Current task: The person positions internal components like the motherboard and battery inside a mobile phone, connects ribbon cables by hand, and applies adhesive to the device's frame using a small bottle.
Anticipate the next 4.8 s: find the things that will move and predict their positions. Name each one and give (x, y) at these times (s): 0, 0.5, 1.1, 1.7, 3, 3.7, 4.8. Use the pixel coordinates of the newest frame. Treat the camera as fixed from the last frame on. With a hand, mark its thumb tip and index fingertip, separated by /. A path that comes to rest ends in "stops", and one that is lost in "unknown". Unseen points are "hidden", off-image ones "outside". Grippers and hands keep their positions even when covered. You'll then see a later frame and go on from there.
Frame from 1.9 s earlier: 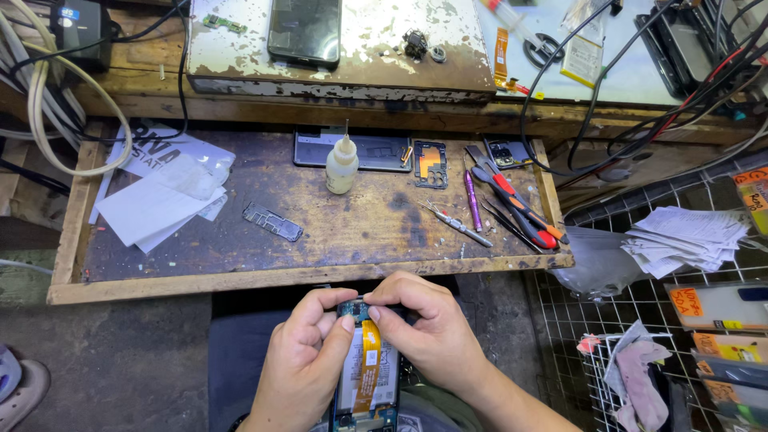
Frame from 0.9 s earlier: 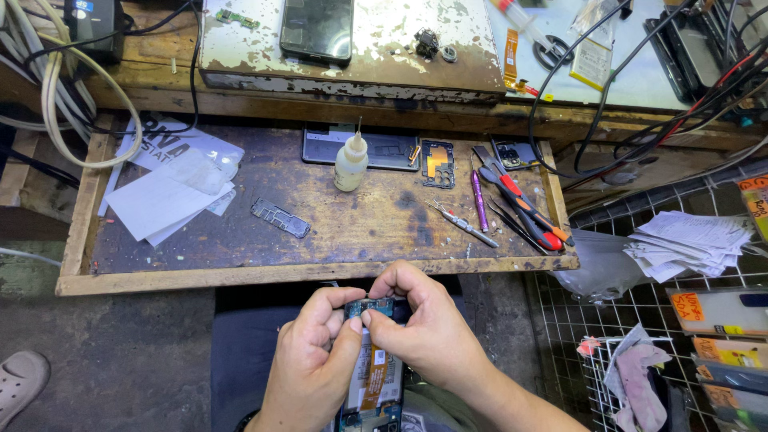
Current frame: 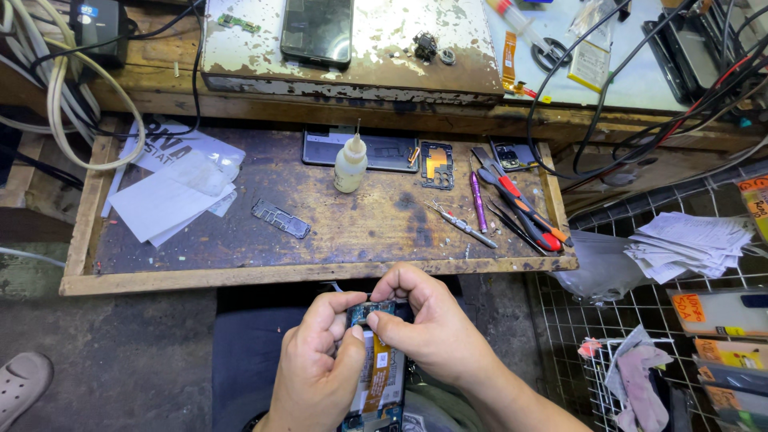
right hand: (369, 321)/(376, 304) (366, 323)/(372, 303) (365, 321)/(371, 304) (365, 317)/(365, 297) (362, 323)/(357, 317) (361, 320)/(361, 313) (360, 317)/(363, 306)

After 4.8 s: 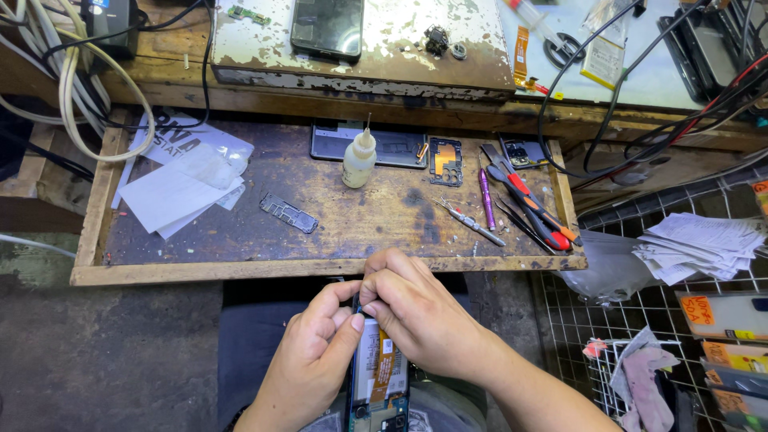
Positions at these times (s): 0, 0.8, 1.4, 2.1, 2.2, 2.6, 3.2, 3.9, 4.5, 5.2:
opened smartphone with exposed battery and circuit boards: (379, 364) (379, 364) (379, 363) (380, 364) (380, 363) (379, 364) (380, 366) (373, 361) (371, 353) (391, 305)
left hand: (360, 320)/(366, 291) (358, 313)/(368, 292) (359, 310)/(366, 296) (360, 310)/(367, 296) (360, 311)/(365, 297) (359, 310)/(364, 298) (362, 311)/(366, 298) (355, 305)/(357, 298) (342, 296)/(339, 289) (351, 359)/(322, 289)
right hand: (370, 312)/(373, 301) (371, 311)/(375, 301) (372, 312)/(374, 304) (372, 311)/(374, 292) (371, 310)/(373, 291) (369, 309)/(371, 292) (368, 311)/(370, 294) (385, 294)/(377, 279) (385, 294)/(377, 266) (454, 268)/(454, 238)

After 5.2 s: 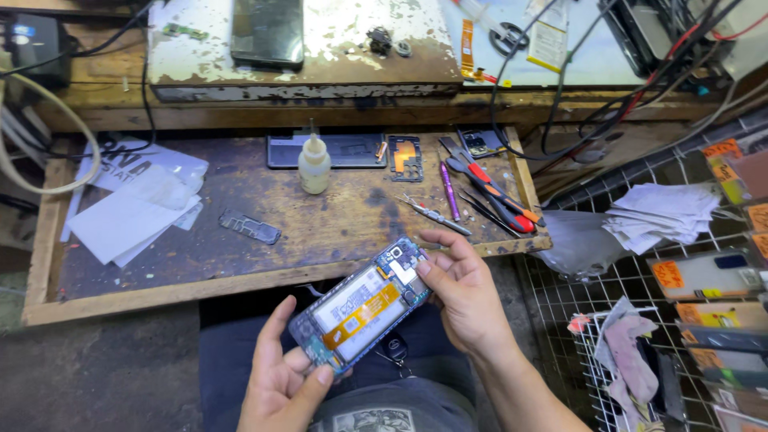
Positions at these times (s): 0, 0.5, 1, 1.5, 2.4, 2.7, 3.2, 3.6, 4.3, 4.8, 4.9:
opened smartphone with exposed battery and circuit boards: (362, 308) (380, 343) (375, 349) (372, 344) (372, 347) (368, 348) (364, 342) (365, 345) (358, 345) (353, 341) (353, 338)
left hand: (327, 368)/(292, 300) (352, 422)/(344, 351) (380, 364)/(364, 345) (376, 357)/(357, 351) (380, 355)/(358, 346) (372, 342)/(340, 301) (343, 326)/(351, 294) (342, 327)/(351, 306) (320, 321)/(365, 307) (318, 320)/(355, 299) (330, 325)/(352, 296)
right hand: (421, 264)/(419, 234) (404, 311)/(393, 262) (393, 313)/(375, 269) (392, 305)/(376, 267) (378, 316)/(373, 270) (376, 318)/(371, 273) (388, 307)/(378, 266) (392, 305)/(378, 273) (385, 312)/(385, 279) (364, 336)/(365, 313) (367, 334)/(367, 310)

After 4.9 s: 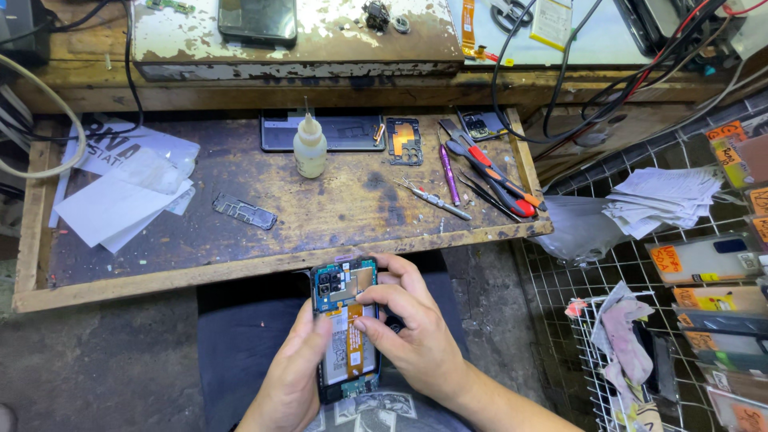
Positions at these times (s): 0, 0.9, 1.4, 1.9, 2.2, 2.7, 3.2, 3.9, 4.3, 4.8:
opened smartphone with exposed battery and circuit boards: (347, 330) (350, 300) (346, 280) (344, 280) (344, 280) (342, 281) (342, 281) (341, 283) stops
left hand: (323, 318)/(345, 288) (356, 300)/(356, 265) (357, 287)/(347, 250) (353, 286)/(344, 253) (353, 286)/(346, 253) (352, 290)/(345, 258) (350, 287)/(348, 261) (348, 286)/(342, 263) (348, 284)/(344, 259) (346, 286)/(339, 250)
right hand: (361, 326)/(361, 302) (359, 269)/(357, 221) (354, 246)/(349, 204) (350, 250)/(350, 208) (351, 254)/(347, 210) (350, 258)/(347, 215) (349, 256)/(347, 215) (346, 256)/(348, 219) (346, 256)/(344, 220) (348, 262)/(342, 225)

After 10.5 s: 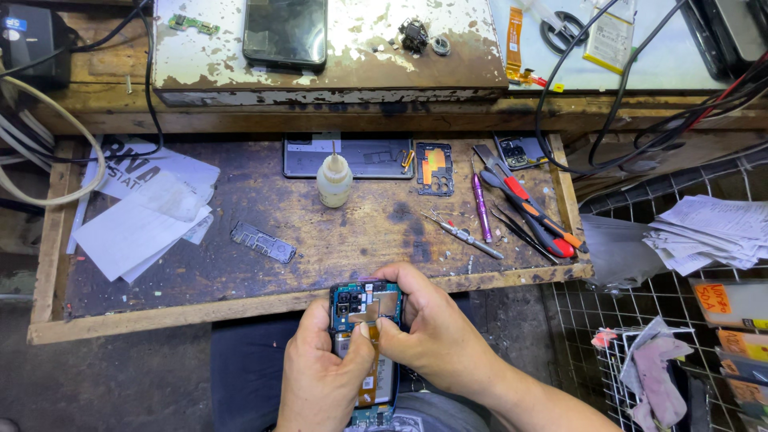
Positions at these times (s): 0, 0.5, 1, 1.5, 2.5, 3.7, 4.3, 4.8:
opened smartphone with exposed battery and circuit boards: (365, 348) (364, 350) (365, 353) (366, 353) (364, 355) (358, 318) (355, 299) (348, 292)
left hand: (366, 326)/(364, 303) (366, 327)/(365, 306) (364, 329)/(366, 304) (364, 328)/(365, 303) (359, 339)/(364, 296) (344, 349)/(317, 296) (351, 353)/(332, 298) (339, 338)/(336, 281)
right hand: (370, 328)/(366, 289) (369, 328)/(364, 287) (368, 330)/(365, 290) (374, 329)/(365, 290) (364, 329)/(360, 269) (392, 295)/(399, 249) (402, 297)/(403, 248) (446, 254)/(448, 227)

